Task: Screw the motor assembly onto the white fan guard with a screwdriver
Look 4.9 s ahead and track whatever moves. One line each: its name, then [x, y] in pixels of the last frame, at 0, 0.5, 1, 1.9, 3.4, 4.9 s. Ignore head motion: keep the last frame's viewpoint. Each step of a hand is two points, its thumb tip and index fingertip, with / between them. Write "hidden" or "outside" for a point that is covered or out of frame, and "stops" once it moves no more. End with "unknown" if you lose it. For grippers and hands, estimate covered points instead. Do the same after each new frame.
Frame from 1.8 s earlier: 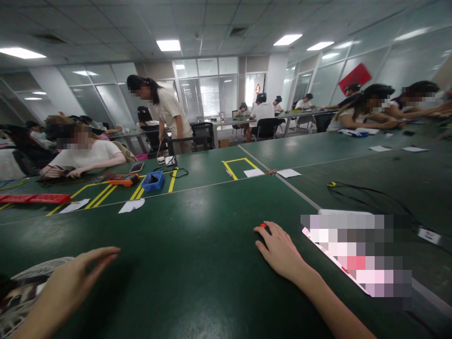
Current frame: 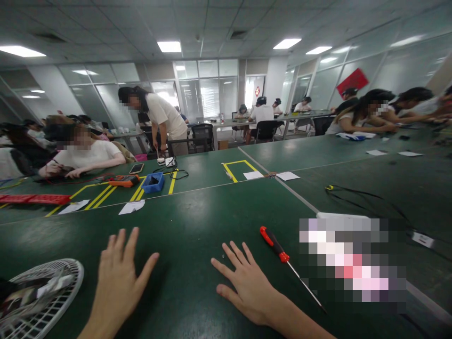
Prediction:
white fan guard with motor assembly: [37, 297] [63, 288] [81, 282] [213, 250] [214, 244] [214, 244]
right hand: [216, 288]/[209, 260] [215, 288]/[214, 254] [225, 270]/[218, 252] [253, 252]/[243, 260] [215, 284]/[207, 265] [267, 241]/[264, 223]

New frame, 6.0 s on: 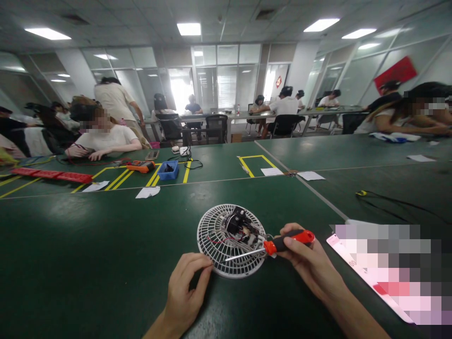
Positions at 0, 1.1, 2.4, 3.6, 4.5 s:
red and black screwdriver: [272, 247] [268, 250] [265, 268] [303, 247] [293, 246]
left hand: [207, 267]/[213, 264] [208, 266]/[213, 263] [205, 268]/[211, 268] [229, 241]/[218, 215] [216, 250]/[210, 222]
right hand: [285, 237]/[286, 233] [282, 241]/[282, 236] [279, 266]/[279, 267] [311, 247]/[323, 266] [302, 259]/[302, 249]

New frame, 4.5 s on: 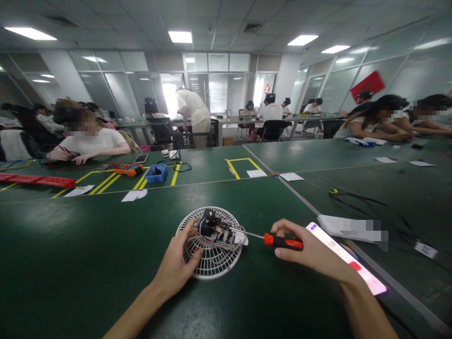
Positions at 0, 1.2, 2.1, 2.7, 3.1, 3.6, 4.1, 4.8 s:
red and black screwdriver: [268, 239] [262, 238] [262, 236] [262, 237] [260, 235] [263, 238] stops
left hand: [199, 247]/[194, 221] [191, 261]/[185, 230] [191, 261]/[184, 231] [191, 260]/[184, 231] [193, 260]/[187, 232] [195, 256]/[187, 229] [195, 254]/[187, 228] [192, 256]/[184, 229]
right hand: [273, 249]/[274, 240] [269, 229]/[263, 229] [276, 240]/[273, 228] [272, 239]/[274, 231] [270, 221]/[276, 235] [269, 240]/[273, 240] unknown

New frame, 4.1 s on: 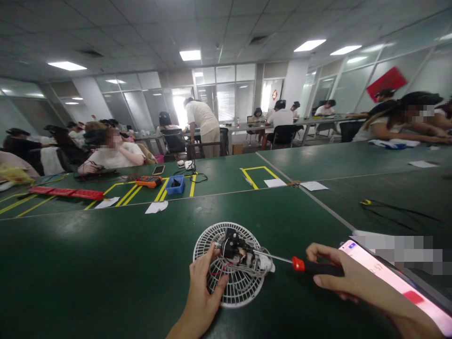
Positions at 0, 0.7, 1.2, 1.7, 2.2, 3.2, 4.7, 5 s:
left hand: [222, 274]/[212, 245] [219, 276]/[210, 246] [212, 275]/[210, 261] [207, 273]/[210, 265] [207, 271]/[213, 267] [220, 277]/[216, 260] [225, 275]/[216, 244] [225, 276]/[216, 245]

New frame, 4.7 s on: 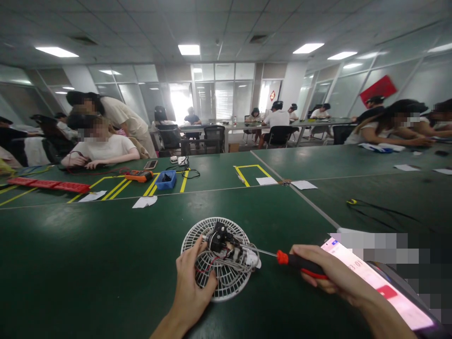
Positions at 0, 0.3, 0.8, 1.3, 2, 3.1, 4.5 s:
right hand: [288, 244]/[298, 265] [289, 245]/[301, 267] [290, 246]/[301, 268] [290, 246]/[302, 271] [290, 247]/[300, 269] [292, 263]/[296, 254] [287, 247]/[285, 262]

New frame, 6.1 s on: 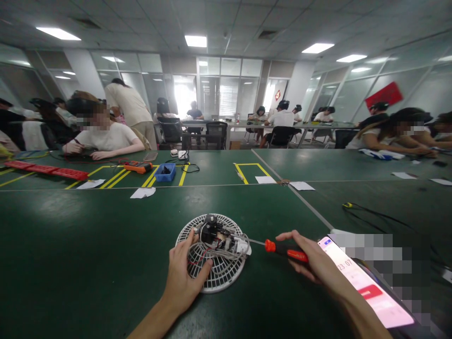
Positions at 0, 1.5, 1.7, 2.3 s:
right hand: [288, 230]/[277, 240] [297, 227]/[283, 230] [293, 236]/[286, 230] [300, 223]/[287, 237]

